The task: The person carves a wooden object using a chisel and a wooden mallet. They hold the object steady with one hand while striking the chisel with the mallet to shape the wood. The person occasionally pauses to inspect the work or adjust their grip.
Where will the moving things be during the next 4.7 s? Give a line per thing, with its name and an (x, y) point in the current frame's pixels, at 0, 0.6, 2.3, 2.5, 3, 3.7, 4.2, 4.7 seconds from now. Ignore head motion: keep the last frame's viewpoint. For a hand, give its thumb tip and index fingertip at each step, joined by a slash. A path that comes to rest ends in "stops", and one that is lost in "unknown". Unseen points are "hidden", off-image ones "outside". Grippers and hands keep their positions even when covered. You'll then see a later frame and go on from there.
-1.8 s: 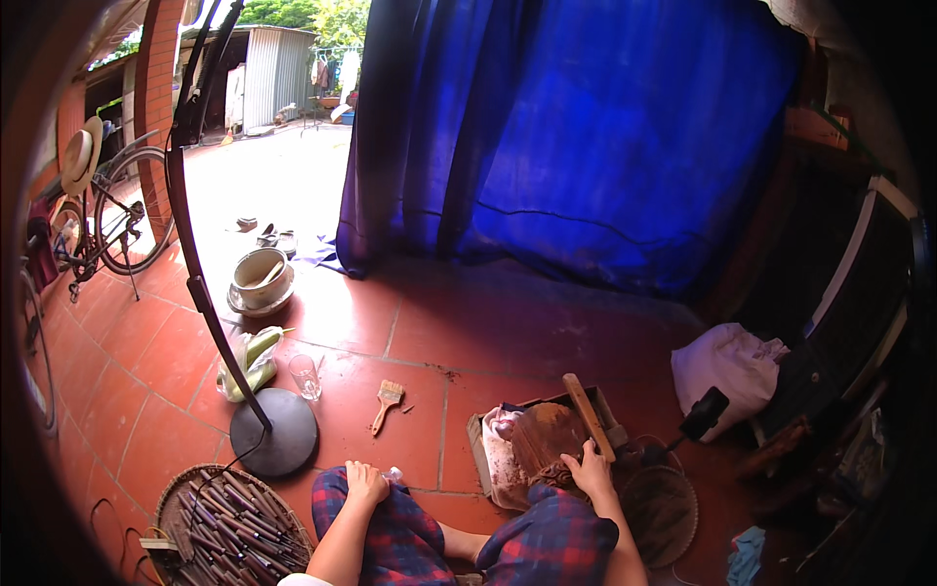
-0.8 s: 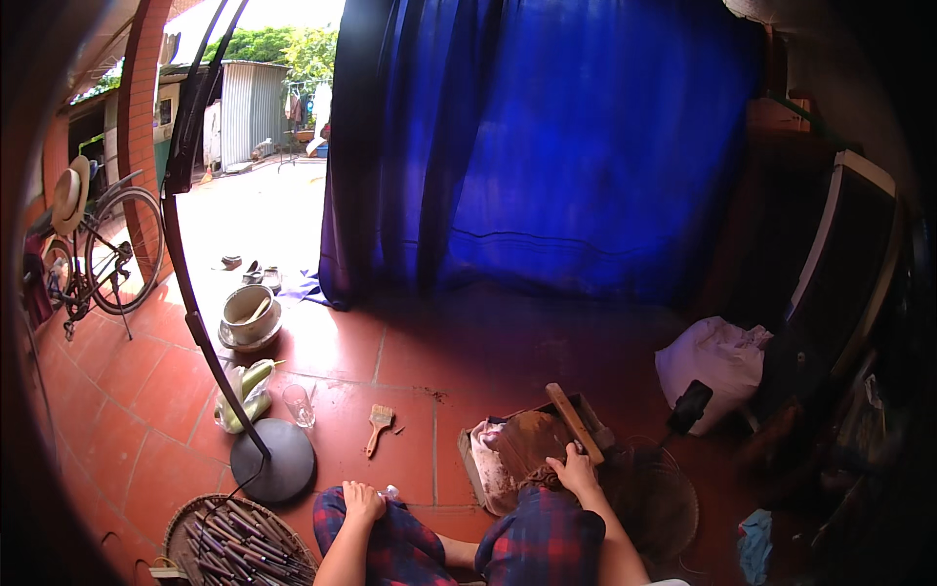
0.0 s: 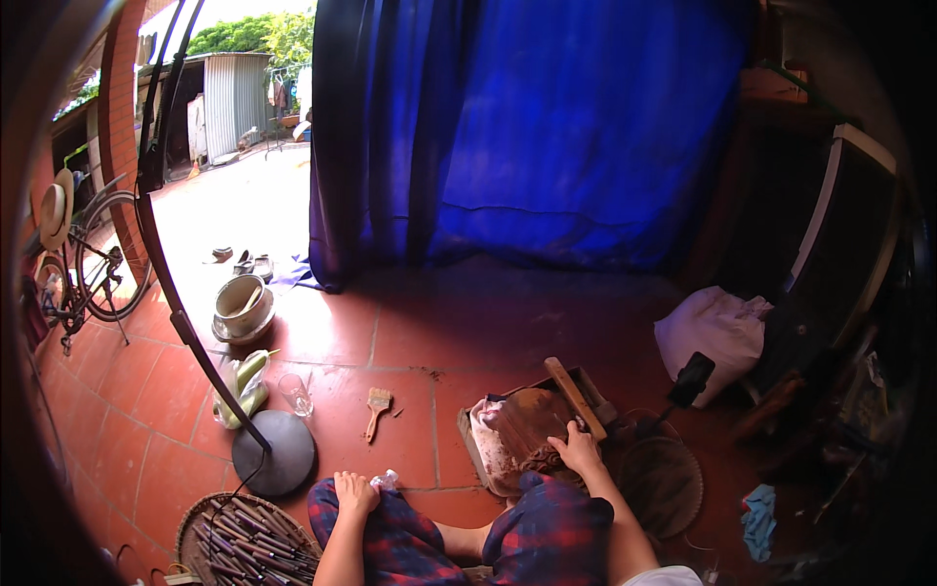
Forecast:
dark carved wooden piece: (534, 434) (536, 440) (551, 447) (549, 448) (554, 450) (547, 452) (546, 449) (555, 445)
left hand: (377, 487)/(360, 487) (405, 474)/(393, 470) (539, 392)/(525, 384) (534, 386)/(522, 379) (544, 395)/(526, 383) (549, 397)/(533, 389) (537, 388)/(523, 381) (539, 390)/(527, 379)
right hand: (549, 439)/(570, 428) (552, 429)/(560, 429) (524, 332)/(525, 353) (523, 329)/(524, 351) (530, 339)/(532, 359) (528, 347)/(529, 365) (528, 332)/(528, 351) (528, 336)/(530, 355)

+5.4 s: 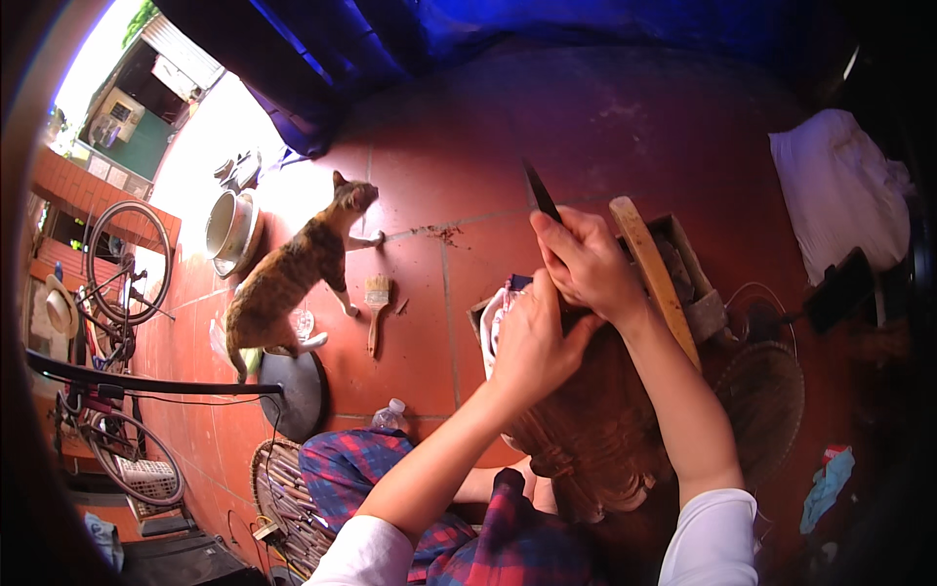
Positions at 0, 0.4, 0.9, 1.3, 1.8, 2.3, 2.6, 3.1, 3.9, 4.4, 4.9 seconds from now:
dark carved wooden piece: (593, 418) (595, 418) (600, 421) (598, 417) (600, 413) (590, 381) (599, 389) (604, 386) (593, 382) stops
dark metal chisel: (550, 217) (550, 209) (562, 209) (572, 212) (538, 212) (437, 285) (503, 275) (521, 260) (477, 245) (502, 261) (494, 228)
left hand: (583, 316)/(558, 282) (583, 307)/(556, 285) (591, 309)/(561, 285) (594, 306)/(563, 283) (585, 310)/(550, 278) (537, 323)/(527, 307) (592, 334)/(559, 296) (583, 322)/(554, 303) (561, 311)/(539, 289) stops
right hand: (538, 219)/(553, 258) (530, 205)/(545, 245) (555, 201)/(559, 244) (557, 200)/(565, 246) (528, 214)/(540, 260) (412, 287)/(446, 287) (492, 277)/(509, 279) (502, 262)/(508, 263) (470, 255)/(473, 251) (487, 262)/(491, 261) (481, 241)/(483, 246)

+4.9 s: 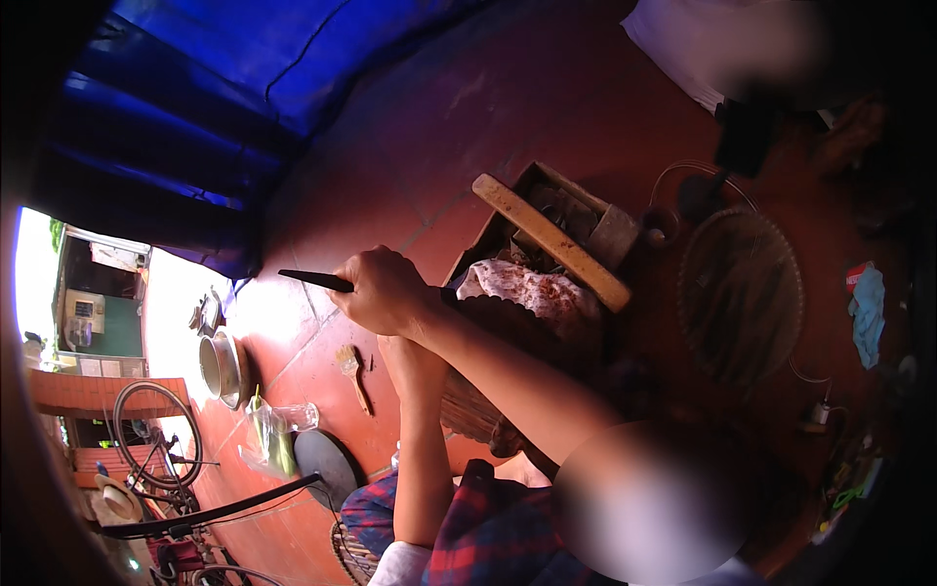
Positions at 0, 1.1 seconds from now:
dark metal chisel: (341, 284) (330, 321)
left hand: (438, 311)/(418, 303) (428, 330)/(404, 313)
right hand: (334, 300)/(343, 301) (316, 326)/(340, 321)

